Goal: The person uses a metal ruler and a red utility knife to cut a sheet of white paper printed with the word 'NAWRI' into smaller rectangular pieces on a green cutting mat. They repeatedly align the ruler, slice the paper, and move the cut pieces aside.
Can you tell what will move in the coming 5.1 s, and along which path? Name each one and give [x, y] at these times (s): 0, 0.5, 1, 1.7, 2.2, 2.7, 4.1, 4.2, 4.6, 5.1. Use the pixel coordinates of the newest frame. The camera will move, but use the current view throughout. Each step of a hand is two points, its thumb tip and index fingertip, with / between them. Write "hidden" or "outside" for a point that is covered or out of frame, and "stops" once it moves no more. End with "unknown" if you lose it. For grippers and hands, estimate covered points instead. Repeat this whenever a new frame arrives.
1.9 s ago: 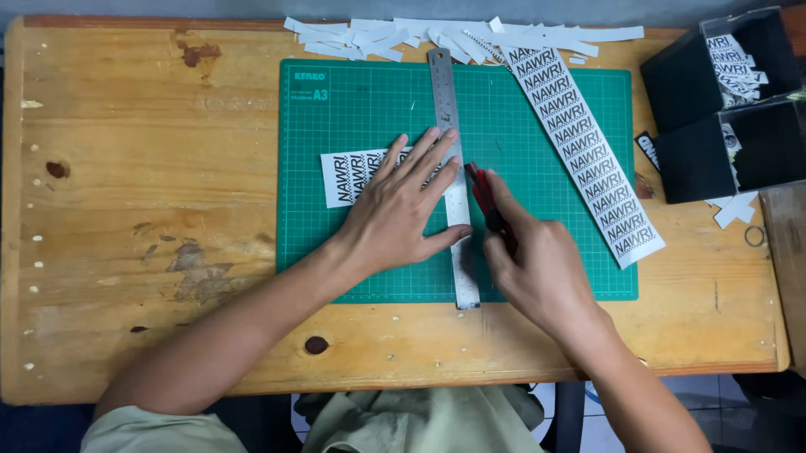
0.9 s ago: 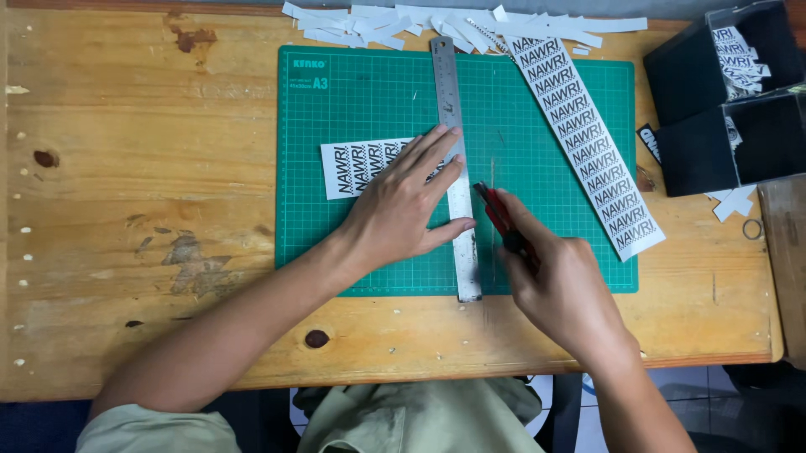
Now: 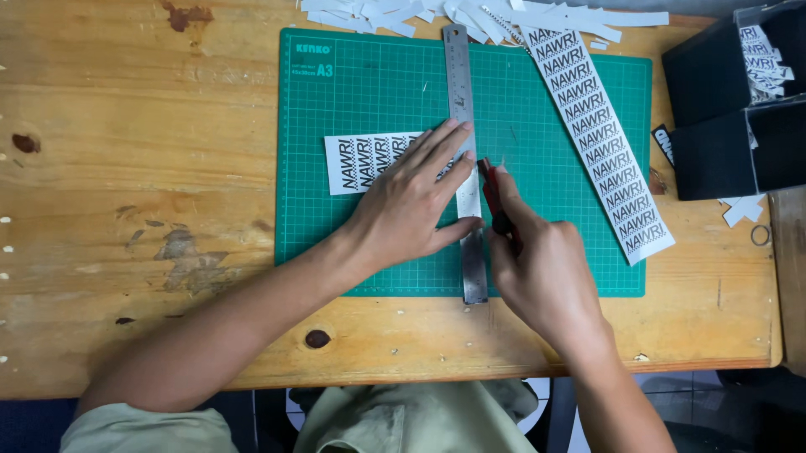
red utility knife: [496, 201] [513, 233] [528, 131] [528, 132] [531, 144] [520, 188] stops
left hand: [484, 220]/[474, 157] [484, 222]/[475, 158] [477, 225]/[472, 141] [453, 185]/[461, 130] [442, 186]/[456, 139] [446, 187]/[464, 141] stops
right hand: [501, 235]/[498, 167] [511, 267]/[514, 195] [519, 167]/[531, 95] [506, 165]/[533, 101] [521, 168]/[532, 129] [538, 205]/[519, 186] [532, 196]/[520, 174] [532, 197]/[520, 176] stops

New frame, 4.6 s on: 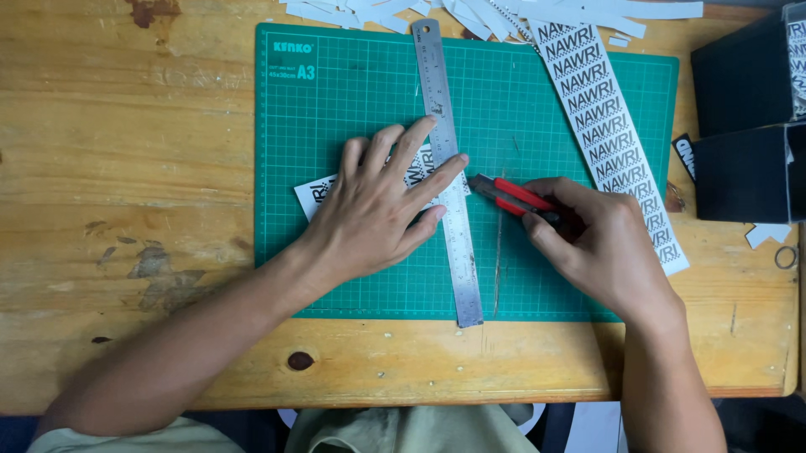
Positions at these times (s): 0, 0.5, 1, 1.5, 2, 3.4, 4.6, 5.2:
short NAWRI paper strip: [380, 190] [380, 189] [380, 189] [381, 189] [383, 189] [370, 177] stops
left hand: [443, 208]/[463, 155] [443, 207]/[462, 156] [447, 207]/[445, 158] [448, 213]/[448, 159] [460, 214]/[454, 155] [470, 223]/[453, 148] [462, 235]/[450, 133] [465, 245]/[465, 141]

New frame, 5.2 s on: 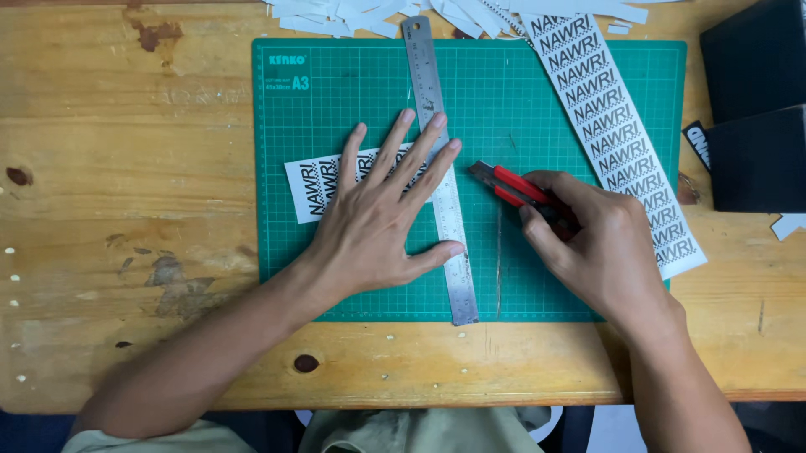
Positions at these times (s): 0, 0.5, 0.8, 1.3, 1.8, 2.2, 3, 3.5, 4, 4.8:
red utility knife: [520, 191] [520, 192] [519, 190] [520, 191] [520, 191] [519, 191] [521, 190] [518, 192] [496, 214] [466, 231]
left hand: [465, 246]/[459, 142] [464, 244]/[456, 143] [464, 241]/[456, 141] [463, 243]/[452, 138] [463, 242]/[451, 137] [461, 240]/[452, 138] [464, 240]/[445, 131] [463, 237]/[445, 130] [463, 241]/[447, 147] [459, 238]/[444, 156]
right hand: [531, 214]/[524, 183] [530, 213]/[525, 182] [530, 212]/[523, 181] [530, 212]/[523, 181] [528, 211]/[523, 182] [527, 213]/[525, 183] [530, 212]/[524, 181] [527, 213]/[524, 181] [490, 235]/[495, 184] [467, 263]/[476, 203]

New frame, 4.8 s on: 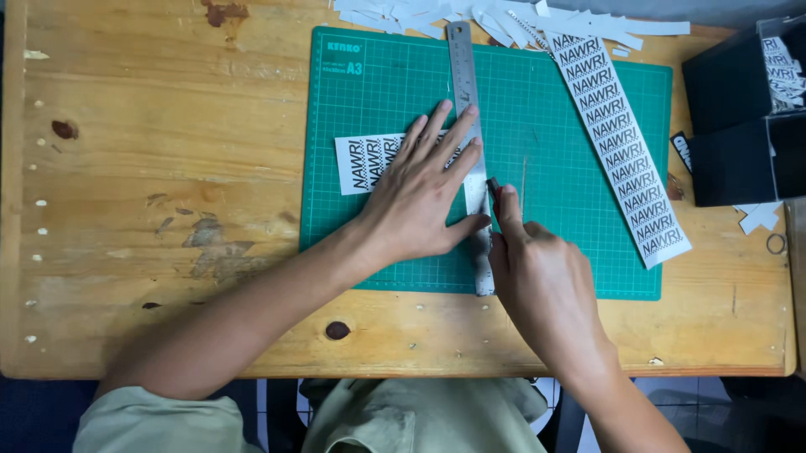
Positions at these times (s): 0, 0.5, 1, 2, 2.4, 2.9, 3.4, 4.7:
metal ruler: [472, 159] [475, 160] [470, 159] [469, 158] [470, 157] [461, 158] stops
red utility knife: [497, 211] [550, 140] [535, 150] [538, 144] [540, 146] [541, 148] [537, 177] [534, 164]
left hand: [491, 218]/[482, 143] [490, 223]/[491, 131] [488, 227]/[487, 144] [486, 229]/[486, 143] [487, 231]/[500, 199] [484, 193]/[492, 149] [471, 197]/[476, 123] [474, 203]/[472, 113]
right hand: [497, 240]/[508, 187] [550, 163]/[551, 123] [539, 160]/[542, 139] [542, 146]/[540, 157] [524, 160]/[549, 124] [540, 168]/[556, 147] [544, 195]/[553, 169] [539, 184]/[541, 158]

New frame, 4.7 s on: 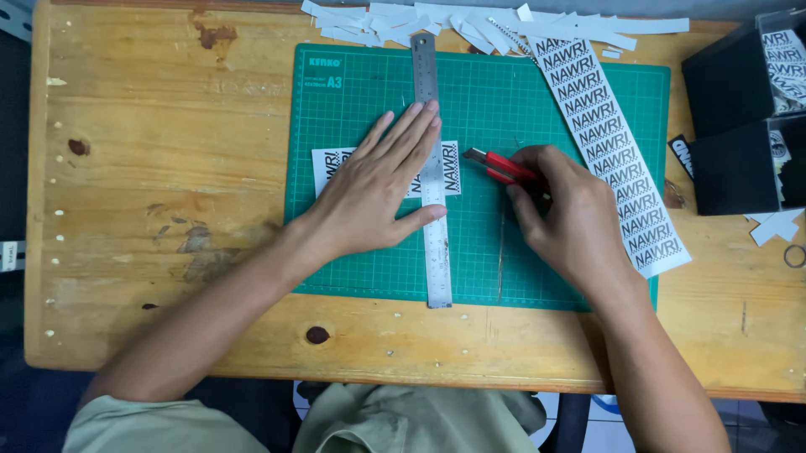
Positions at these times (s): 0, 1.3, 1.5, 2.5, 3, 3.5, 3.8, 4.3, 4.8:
red utility knife: [508, 170] [511, 177] [512, 175] [525, 170] [528, 170] [527, 170] [526, 169] [524, 169] [519, 167]
left hand: [450, 210]/[444, 120] [453, 229]/[450, 141] [455, 229]/[448, 141] [456, 227]/[440, 136] [454, 226]/[440, 136] [453, 227]/[442, 137] [452, 226]/[442, 137] [452, 227]/[440, 135] [447, 215]/[434, 152]
right hand: [514, 190]/[514, 164] [502, 169]/[507, 137] [503, 166]/[508, 134] [519, 160]/[529, 130] [524, 161]/[535, 129] [522, 160]/[533, 128] [520, 160]/[531, 128] [517, 159]/[528, 128] [509, 162]/[514, 124]

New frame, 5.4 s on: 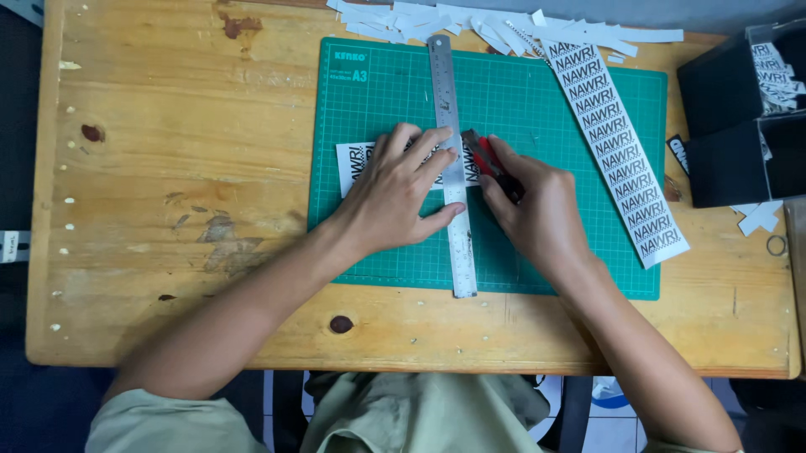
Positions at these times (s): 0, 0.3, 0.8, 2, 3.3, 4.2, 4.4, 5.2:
red utility knife: [492, 166] [487, 163] [483, 178] [592, 258] outside [588, 135] [553, 142] [541, 147]
small single NAWRI label: hidden hidden [467, 159] [547, 232] hidden hidden hidden hidden
left hand: [456, 205]/[452, 158] [455, 205]/[451, 158] [453, 204]/[453, 162] [525, 277]/[554, 229] [703, 83]/outside [432, 163]/[467, 115] [478, 202]/[467, 125] [474, 205]/[456, 129]
right hand: [484, 181]/[491, 140] [480, 176]/[484, 140] [480, 190]/[477, 157] [588, 264]/[588, 251] outside [580, 159]/[602, 83] [544, 166]/[566, 101] [533, 178]/[551, 114]

